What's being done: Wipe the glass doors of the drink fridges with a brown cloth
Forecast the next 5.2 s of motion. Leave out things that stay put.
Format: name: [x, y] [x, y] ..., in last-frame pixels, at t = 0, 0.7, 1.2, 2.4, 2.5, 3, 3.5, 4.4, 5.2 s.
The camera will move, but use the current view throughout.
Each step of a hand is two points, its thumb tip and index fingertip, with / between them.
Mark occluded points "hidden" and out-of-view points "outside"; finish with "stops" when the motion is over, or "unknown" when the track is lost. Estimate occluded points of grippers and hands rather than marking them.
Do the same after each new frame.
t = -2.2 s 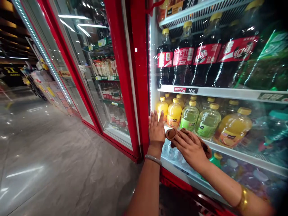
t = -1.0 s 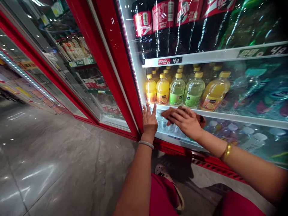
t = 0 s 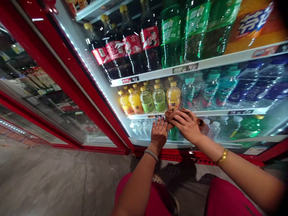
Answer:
brown cloth: [184, 119] [195, 125] [213, 115] outside outside outside outside outside outside
left hand: [164, 128]/[167, 120] [180, 130]/[180, 119] [196, 125]/[199, 112] [251, 124]/[264, 108] [254, 123]/[268, 108] [269, 120]/outside [265, 115]/outside [268, 104]/outside [266, 96]/[284, 72]
right hand: [177, 124]/[170, 122] [192, 131]/[184, 129] [214, 124]/[203, 118] [285, 120]/outside [275, 120]/[284, 106] [271, 119]/[286, 103] outside outside outside

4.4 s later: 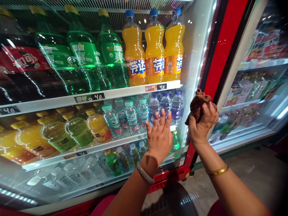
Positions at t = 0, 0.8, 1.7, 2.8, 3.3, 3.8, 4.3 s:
brown cloth: [198, 106] [169, 109] [160, 108] [153, 106] [155, 111] [151, 109] [157, 106]
left hand: [166, 130]/[169, 114] [160, 126]/[161, 108] [148, 118]/[142, 101] [146, 118]/[142, 102] stops
right hand: [189, 118]/[198, 107] [170, 122]/[171, 111] [161, 121]/[162, 111] [158, 119]/[157, 109] [155, 122]/[158, 113] [154, 122]/[157, 112] [155, 121]/[158, 111]

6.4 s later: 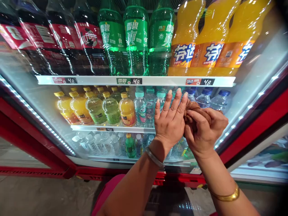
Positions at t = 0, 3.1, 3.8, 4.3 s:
brown cloth: [195, 115] hidden [162, 108] [145, 112]
left hand: [179, 113]/[186, 95] [155, 113]/[159, 95] [152, 115]/[157, 96] [138, 119]/[143, 106]

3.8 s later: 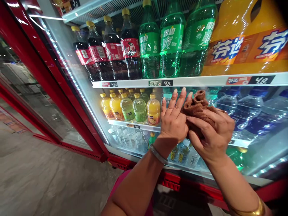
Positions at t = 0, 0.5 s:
brown cloth: [197, 109] [176, 111]
left hand: [184, 115]/[190, 97] [168, 119]/[173, 106]
right hand: [190, 125]/[190, 118] [175, 126]/[173, 121]

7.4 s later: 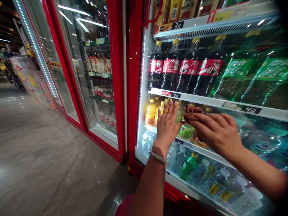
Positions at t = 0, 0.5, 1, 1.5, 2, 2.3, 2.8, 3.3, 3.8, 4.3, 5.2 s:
brown cloth: [193, 114] [177, 114] [168, 110] [157, 111] [148, 104] [146, 85] [132, 71] [129, 73] [127, 87] [128, 80] [131, 87]
left hand: [179, 119]/[177, 102] [163, 114]/[164, 100] [161, 117]/[161, 103] [153, 118]/[151, 105] [150, 117]/[148, 107] [146, 118]/[145, 107] [136, 117]/[131, 106] [138, 122]/[134, 111] [138, 121]/[134, 112] [141, 117]/[135, 107] [142, 104]/[140, 94]
right hand: [196, 123]/[190, 118] [182, 122]/[175, 117] [173, 120]/[166, 116] [163, 118]/[158, 115] [151, 113]/[148, 111] [148, 97]/[145, 94] [136, 84]/[132, 82] [132, 86]/[131, 85] [133, 98]/[130, 96] [134, 94]/[132, 92] [134, 93]/[134, 94]

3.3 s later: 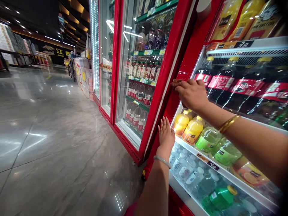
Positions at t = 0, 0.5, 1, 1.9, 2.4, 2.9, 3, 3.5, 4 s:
brown cloth: [177, 83] [171, 95] [174, 89] [176, 96] [176, 85] [180, 74] [179, 66] [191, 40] outside
left hand: [170, 130]/[167, 118] [170, 129]/[166, 119] [174, 125]/[170, 114] [181, 113]/[179, 103] [181, 106]/[180, 95] unknown
right hand: [177, 95]/[175, 94] [175, 106]/[171, 104] [177, 102]/[174, 100] [179, 102]/[177, 103] [182, 86]/[178, 87] [188, 85]/[177, 75] [190, 76]/[179, 63] [203, 43]/[192, 44] outside

